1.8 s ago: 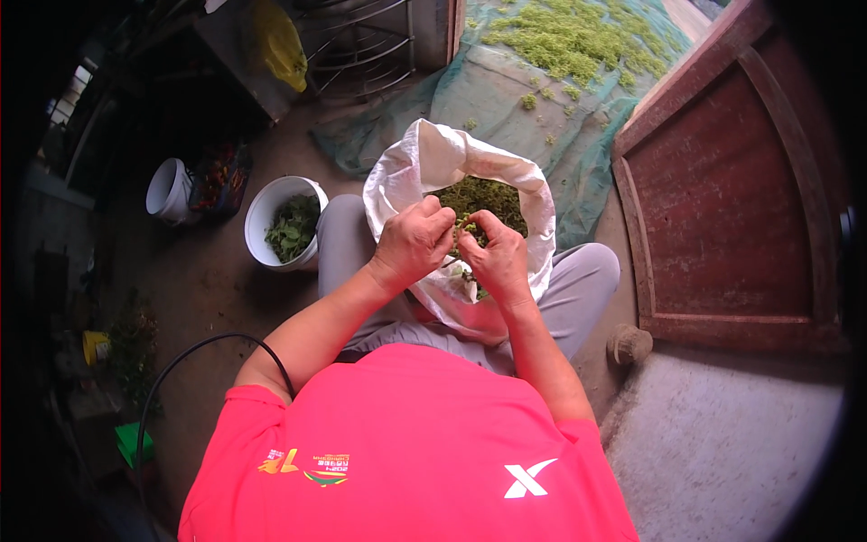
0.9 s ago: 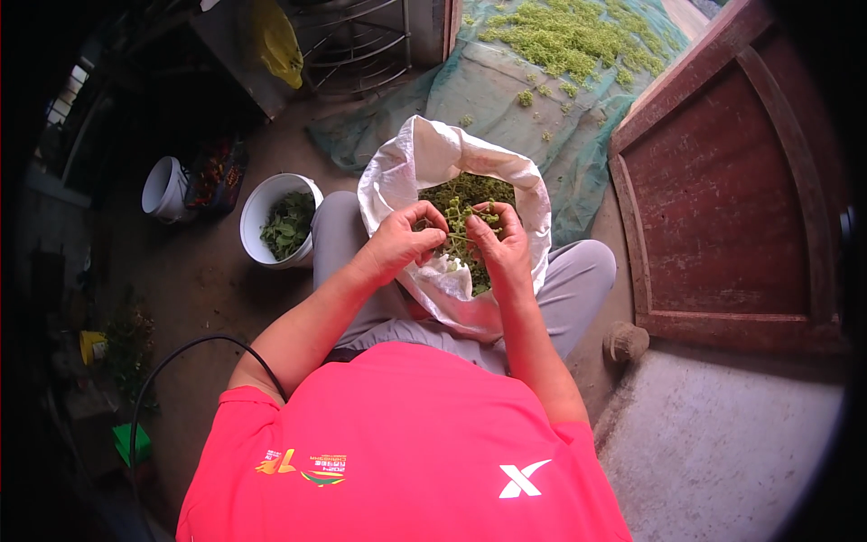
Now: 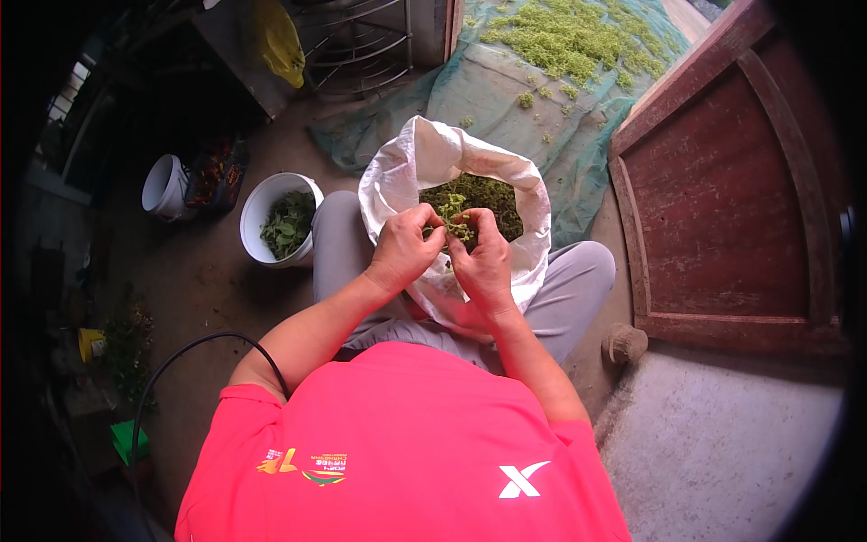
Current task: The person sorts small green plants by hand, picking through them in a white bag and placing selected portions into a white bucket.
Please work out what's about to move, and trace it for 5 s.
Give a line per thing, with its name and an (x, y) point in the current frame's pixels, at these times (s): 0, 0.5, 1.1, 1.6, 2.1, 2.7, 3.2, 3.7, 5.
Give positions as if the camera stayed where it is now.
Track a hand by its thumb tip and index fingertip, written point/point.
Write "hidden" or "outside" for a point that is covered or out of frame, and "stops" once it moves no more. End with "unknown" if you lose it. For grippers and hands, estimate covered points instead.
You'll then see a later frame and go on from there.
green bud cluster: (455, 220) (465, 224) (454, 224) (455, 246) (453, 244) (476, 219) (496, 250) (495, 258) hidden
handful of dark green leaves: hidden hidden hidden hidden hidden hidden (298, 205) (281, 208) hidden
left hand: (440, 229)/(434, 227) (446, 232)/(440, 231) (440, 231)/(436, 228) (446, 238)/(442, 235) (445, 232)/(439, 230) (453, 232)/(452, 231) (293, 188)/(295, 188) (289, 209)/(290, 208) (338, 211)/(329, 190)
right hand: (450, 233)/(465, 219) (464, 236)/(476, 211) (457, 238)/(457, 216) (458, 250)/(460, 234) (455, 236)/(459, 230) (484, 202)/(481, 205) (504, 236)/(493, 233) (505, 246)/(494, 245) (462, 218)/(465, 205)

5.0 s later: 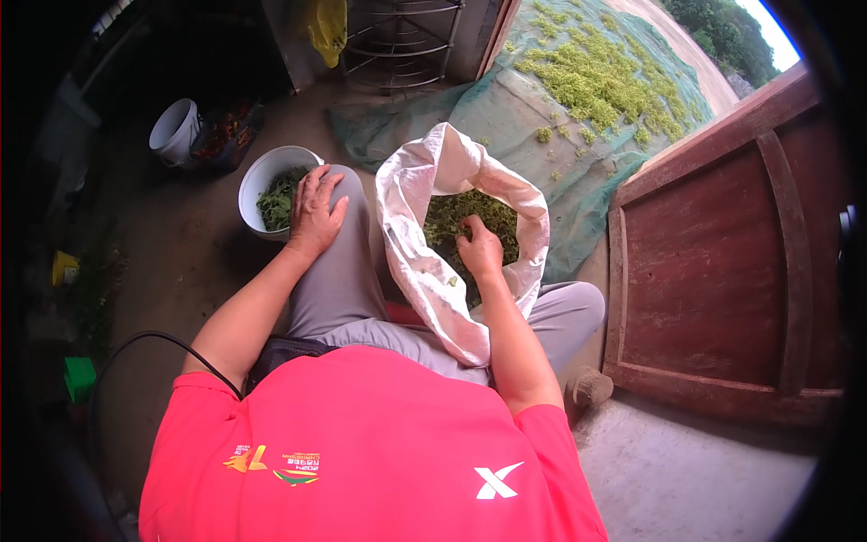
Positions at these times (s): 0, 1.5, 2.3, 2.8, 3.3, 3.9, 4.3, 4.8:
green bud cluster: hidden (497, 239) (480, 243) (453, 248) (443, 249) (442, 252) (440, 250) hidden
left hand: (343, 201)/(339, 178) (419, 220)/(425, 211) (452, 230)/(456, 226) (444, 236)/(446, 231) (443, 230)/(446, 230) (443, 227)/(442, 229) (439, 217)/(434, 229) (418, 194)/(418, 213)
right hand: (461, 237)/(466, 225) (506, 248)/(522, 225) (488, 253)/(502, 221) (447, 252)/(460, 226) (451, 250)/(454, 239) (452, 243)/(452, 244) (447, 245)/(451, 239) (472, 233)/(472, 231)

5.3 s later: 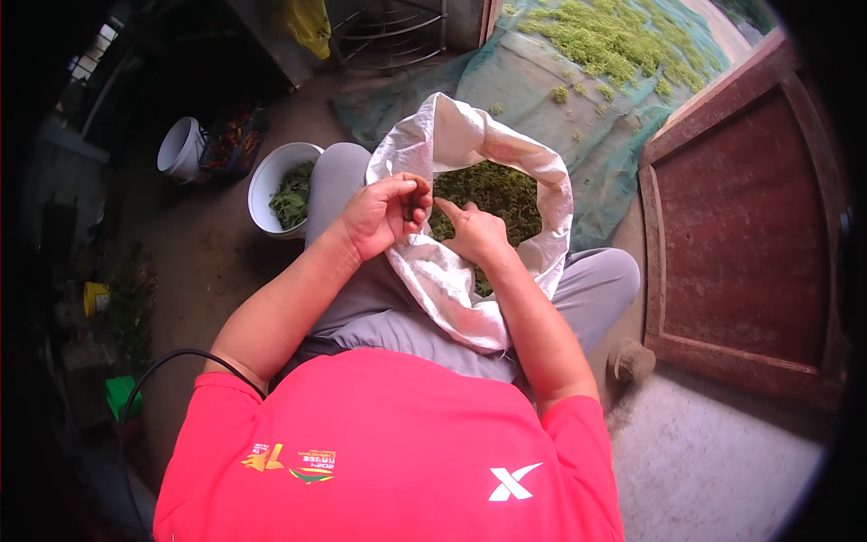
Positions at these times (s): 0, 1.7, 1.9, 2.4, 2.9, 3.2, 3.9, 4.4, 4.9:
green bud cluster: hidden hidden hidden (479, 211) (472, 217) (467, 215) (466, 216) (455, 219) (471, 221)
small wad of leaves and stems: (408, 206) (409, 215) (408, 223) (411, 228) hidden hidden hidden hidden hidden
left hand: (410, 182)/(421, 186) (417, 192)/(427, 194) (420, 198)/(429, 200) (425, 204)/(434, 206) (455, 235)/(454, 210) (447, 215)/(449, 209) (446, 215)/(446, 218) stops
right hand: (447, 243)/(445, 210) (484, 203)/(478, 182) (450, 244)/(445, 210) (494, 220)/(496, 216) (499, 223)/(501, 214) (493, 224)/(491, 210) (488, 216)/(488, 213) (471, 230)/(476, 215) (503, 220)/(501, 212)

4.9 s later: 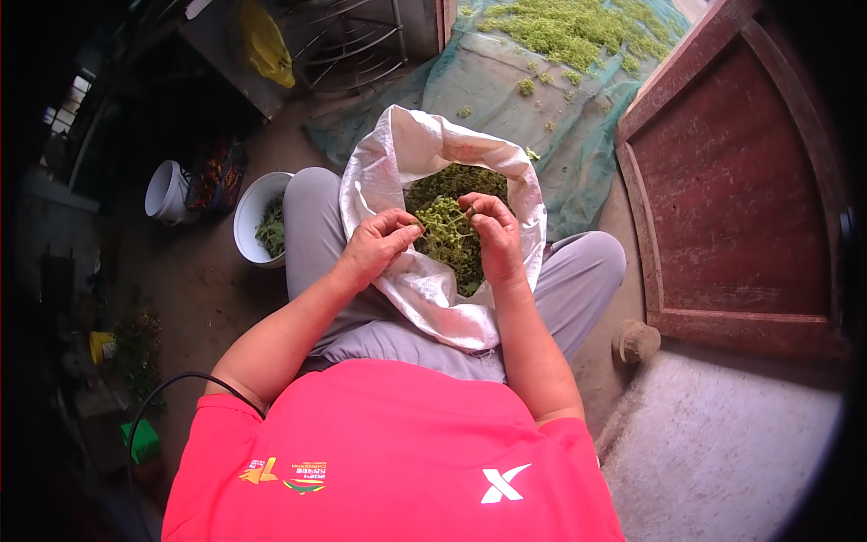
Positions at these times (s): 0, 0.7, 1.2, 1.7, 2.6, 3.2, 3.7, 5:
green bud cluster: (443, 225) (445, 241) (439, 255) (437, 252) (444, 230) (437, 224) stops
right hand: (474, 219)/(471, 212) (470, 223)/(468, 215) (447, 230)/(446, 224) (444, 228)/(445, 207) (472, 212)/(470, 208) (465, 213)/(463, 205) stops

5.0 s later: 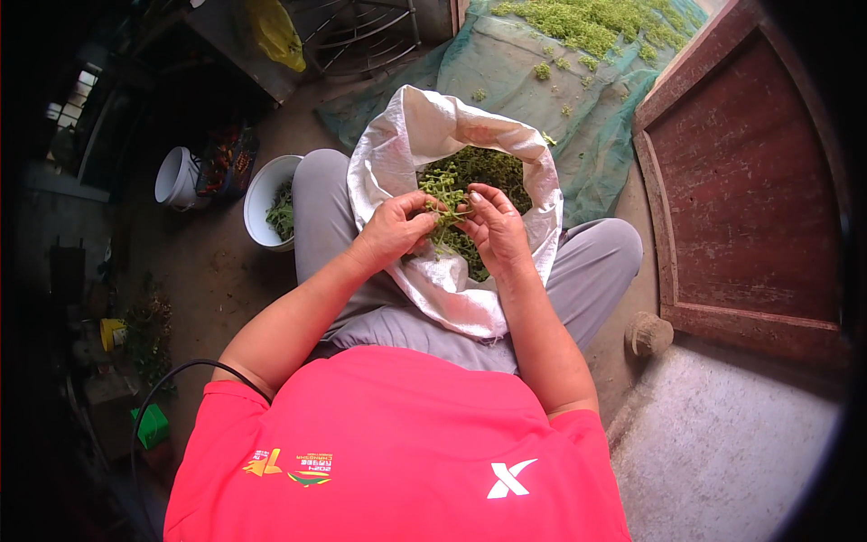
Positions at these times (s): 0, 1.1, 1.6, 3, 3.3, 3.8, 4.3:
green bud cluster: (446, 207) (439, 209) (445, 209) (440, 225) (445, 231) (459, 224) (490, 205)
left hand: (437, 218)/(445, 213) (428, 209)/(426, 209) (413, 200)/(417, 199) (427, 208)/(426, 205) (428, 213)/(426, 212) (415, 203)/(418, 200) (406, 261)/(408, 251)
right hand: (476, 196)/(474, 187) (449, 220)/(448, 197) (467, 212)/(465, 194) (437, 228)/(441, 210) (434, 226)/(445, 214) (465, 201)/(465, 199) (496, 189)/(491, 190)

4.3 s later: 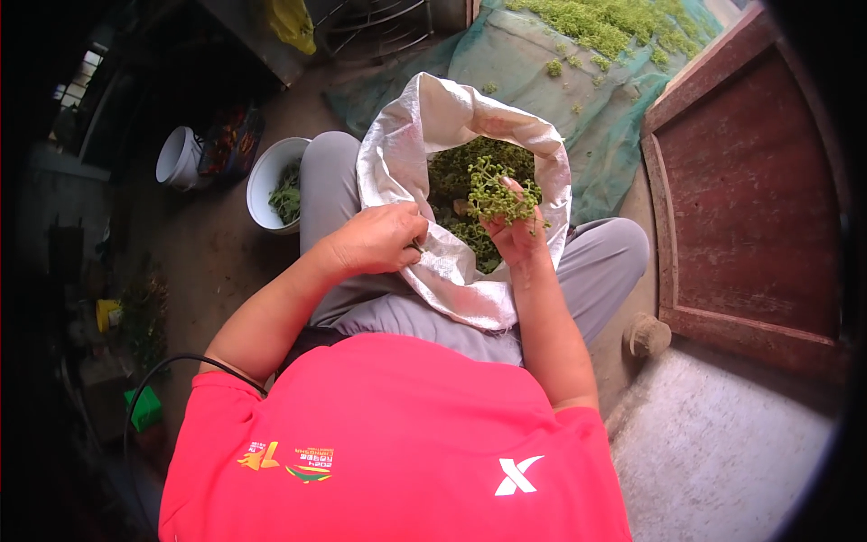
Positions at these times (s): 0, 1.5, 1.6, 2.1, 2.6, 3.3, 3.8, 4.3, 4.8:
green bud cluster: (501, 198) (462, 202) (461, 202) (462, 203) (469, 201) hidden hidden hidden hidden
small wad of leaves and stems: hidden hidden hidden hidden hidden (343, 179) (330, 171) (333, 177) (424, 220)
left hand: (414, 251)/(416, 241) (460, 231)/(456, 224) (454, 232)/(449, 225) (445, 232)/(451, 223) (451, 207)/(450, 203) (350, 169)/(353, 158) (323, 143)/(346, 160) (326, 143)/(344, 170) (439, 199)/(449, 205)
right hand: (508, 182)/(503, 183) (468, 197)/(482, 191) (468, 198)/(482, 191) (470, 195)/(480, 194) (475, 190)/(483, 193) outside (484, 209)/(489, 191) (476, 215)/(479, 206) (475, 220)/(476, 213)

